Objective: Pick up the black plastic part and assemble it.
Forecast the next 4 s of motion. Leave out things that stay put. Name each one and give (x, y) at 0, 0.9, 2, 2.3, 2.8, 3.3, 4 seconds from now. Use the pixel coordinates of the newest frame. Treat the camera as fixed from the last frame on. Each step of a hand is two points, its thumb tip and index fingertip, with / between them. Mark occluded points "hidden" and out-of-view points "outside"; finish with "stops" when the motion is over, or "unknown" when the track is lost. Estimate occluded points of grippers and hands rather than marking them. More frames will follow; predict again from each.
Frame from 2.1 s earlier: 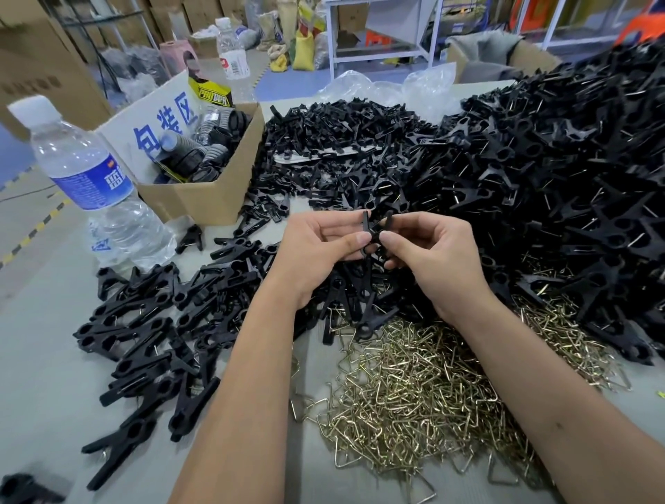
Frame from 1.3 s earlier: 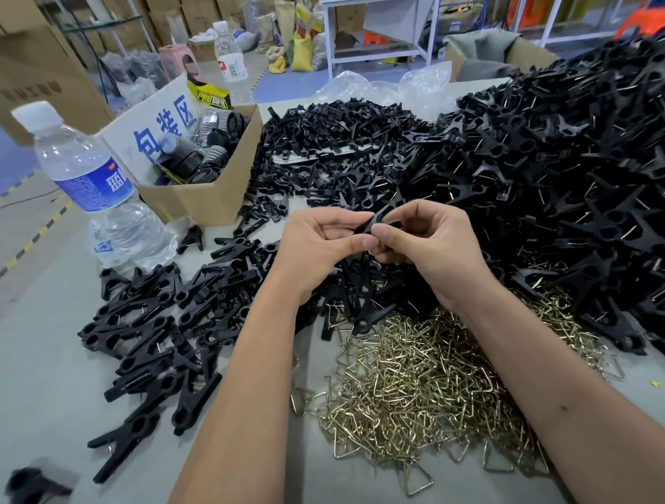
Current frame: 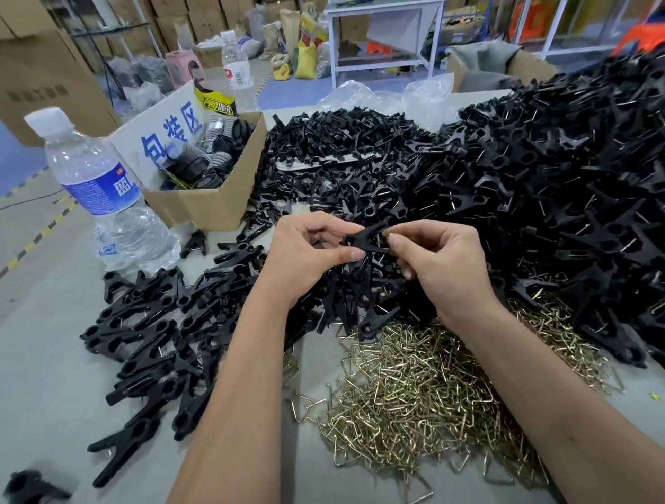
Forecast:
black plastic clamp half: (365, 235) (318, 202) (360, 232) (361, 239) (369, 238) (372, 237) (366, 235)
black plastic clamp half: (369, 245) (324, 209) (361, 245) (362, 251) (370, 251) (374, 248) (368, 247)
brass wire spring: hidden (339, 339) (381, 246) stops
left hand: (362, 258)/(358, 231) (324, 216)/(310, 197) (355, 260)/(349, 233) (358, 264)/(355, 237) (365, 264)/(364, 236) (371, 261)/(368, 237) (367, 260)/(363, 234)
right hand: (390, 238)/(386, 237) (335, 330)/(338, 331) (387, 240)/(391, 231) (382, 238)/(388, 234) (381, 237)/(389, 237) (383, 233)/(397, 236) (389, 239)/(388, 236)

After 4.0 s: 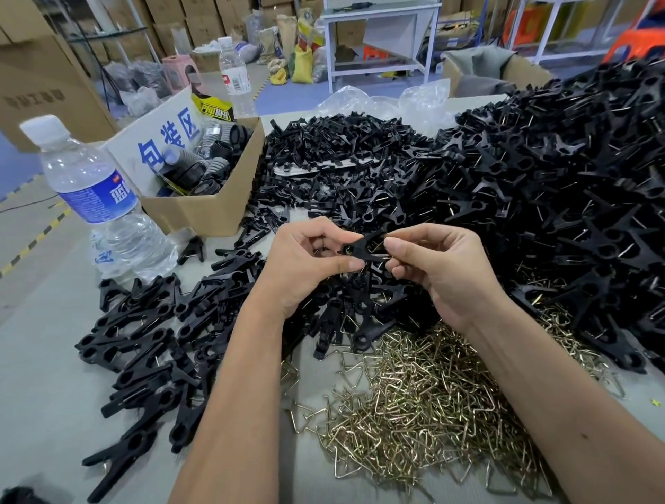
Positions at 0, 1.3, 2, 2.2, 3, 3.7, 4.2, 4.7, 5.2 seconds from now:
black plastic clamp half: (365, 242) (367, 249) (368, 248) (367, 245) (387, 244) hidden hidden hidden hidden
black plastic clamp half: (367, 254) (370, 261) (371, 261) (370, 258) (394, 256) hidden hidden hidden hidden
brass wire spring: (380, 255) (380, 254) (379, 255) (378, 255) (396, 248) hidden hidden hidden hidden
black plastic clamp half: hidden hidden hidden hidden hidden hidden hidden (293, 188) (331, 222)
black plastic clamp half: hidden hidden hidden hidden hidden hidden hidden (333, 155) (380, 237)
left hand: (366, 267)/(362, 240) (365, 275)/(364, 248) (366, 272)/(364, 245) (371, 272)/(366, 240) (371, 268)/(347, 242) (280, 207)/(297, 195) (286, 198)/(299, 189) (304, 185)/(302, 186) (325, 227)/(333, 199)
right hand: (388, 246)/(387, 243) (382, 253)/(392, 251) (378, 256)/(391, 256) (384, 249)/(387, 246) (407, 248)/(389, 239) (385, 137)/(384, 124) (332, 181)/(316, 185) (329, 167)/(330, 159) (383, 235)/(374, 225)

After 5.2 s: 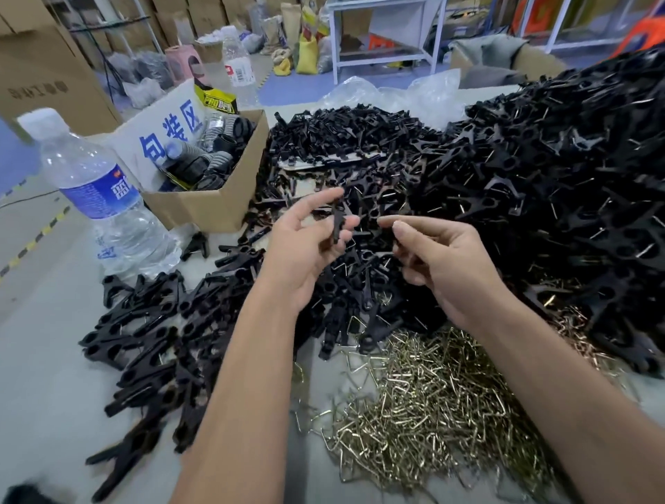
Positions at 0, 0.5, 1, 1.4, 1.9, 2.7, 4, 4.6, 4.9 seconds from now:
black plastic clamp half: (338, 219) (363, 233) (382, 246) (389, 244) (384, 235) (341, 210) (387, 245) (398, 230) hidden
black plastic clamp half: (389, 236) (396, 250) (399, 252) (401, 251) (391, 245) (345, 219) (390, 259) (399, 242) hidden
brass wire spring: hidden hidden hidden hidden hidden (343, 291) (398, 254) (407, 236) hidden
left hand: (331, 225)/(340, 195) (361, 236)/(366, 214) (378, 248)/(383, 236) (385, 251)/(388, 240) (389, 262)/(381, 225) (331, 230)/(321, 222) (377, 272)/(347, 249) (383, 261)/(359, 240) (300, 199)/(299, 193)
right hand: (392, 234)/(382, 223) (401, 236)/(388, 231) (399, 238)/(399, 232) (401, 237)/(403, 231) (392, 238)/(388, 239) (346, 295)/(338, 289) (406, 241)/(376, 238) (411, 227)/(388, 225) (406, 145)/(430, 127)

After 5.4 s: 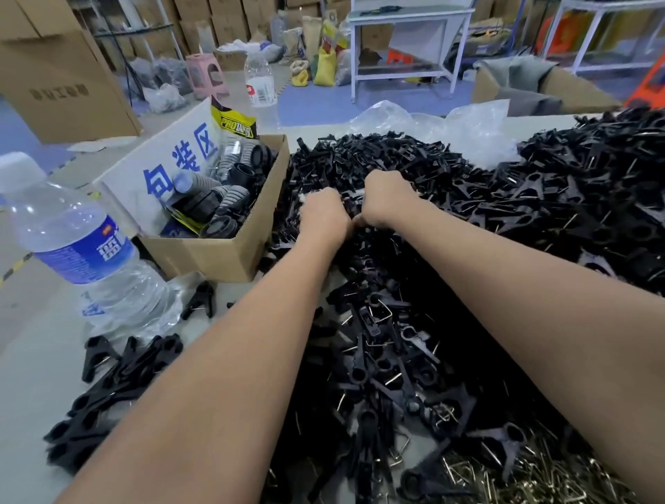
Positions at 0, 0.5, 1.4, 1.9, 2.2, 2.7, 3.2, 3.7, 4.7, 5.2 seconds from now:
black plastic clamp half: hidden (360, 214) (412, 312) (419, 329) (427, 326) (429, 326) (414, 306) (370, 285) (433, 351) (451, 365)
black plastic clamp half: hidden (375, 210) (432, 319) (432, 329) (442, 329) (446, 330) (429, 316) (378, 293) (433, 370) (456, 383)
brass wire spring: hidden hidden hidden hidden hidden hidden hidden outside (448, 357) (471, 381)
left hand: (347, 223)/(336, 221) (364, 234)/(351, 220) (397, 333)/(406, 329) (407, 340)/(416, 340) (410, 343)/(420, 335) (415, 347)/(423, 335) (414, 340)/(402, 315) (371, 306)/(363, 291) (418, 384)/(421, 344) (439, 388)/(446, 351)
right hand: (361, 219)/(374, 205) (378, 209)/(379, 214) (434, 337)/(426, 332) (435, 344)/(432, 334) (436, 348)/(435, 342) (435, 350)/(439, 348) (433, 354)/(431, 373) outside (446, 357)/(464, 339) (494, 371)/(468, 348)

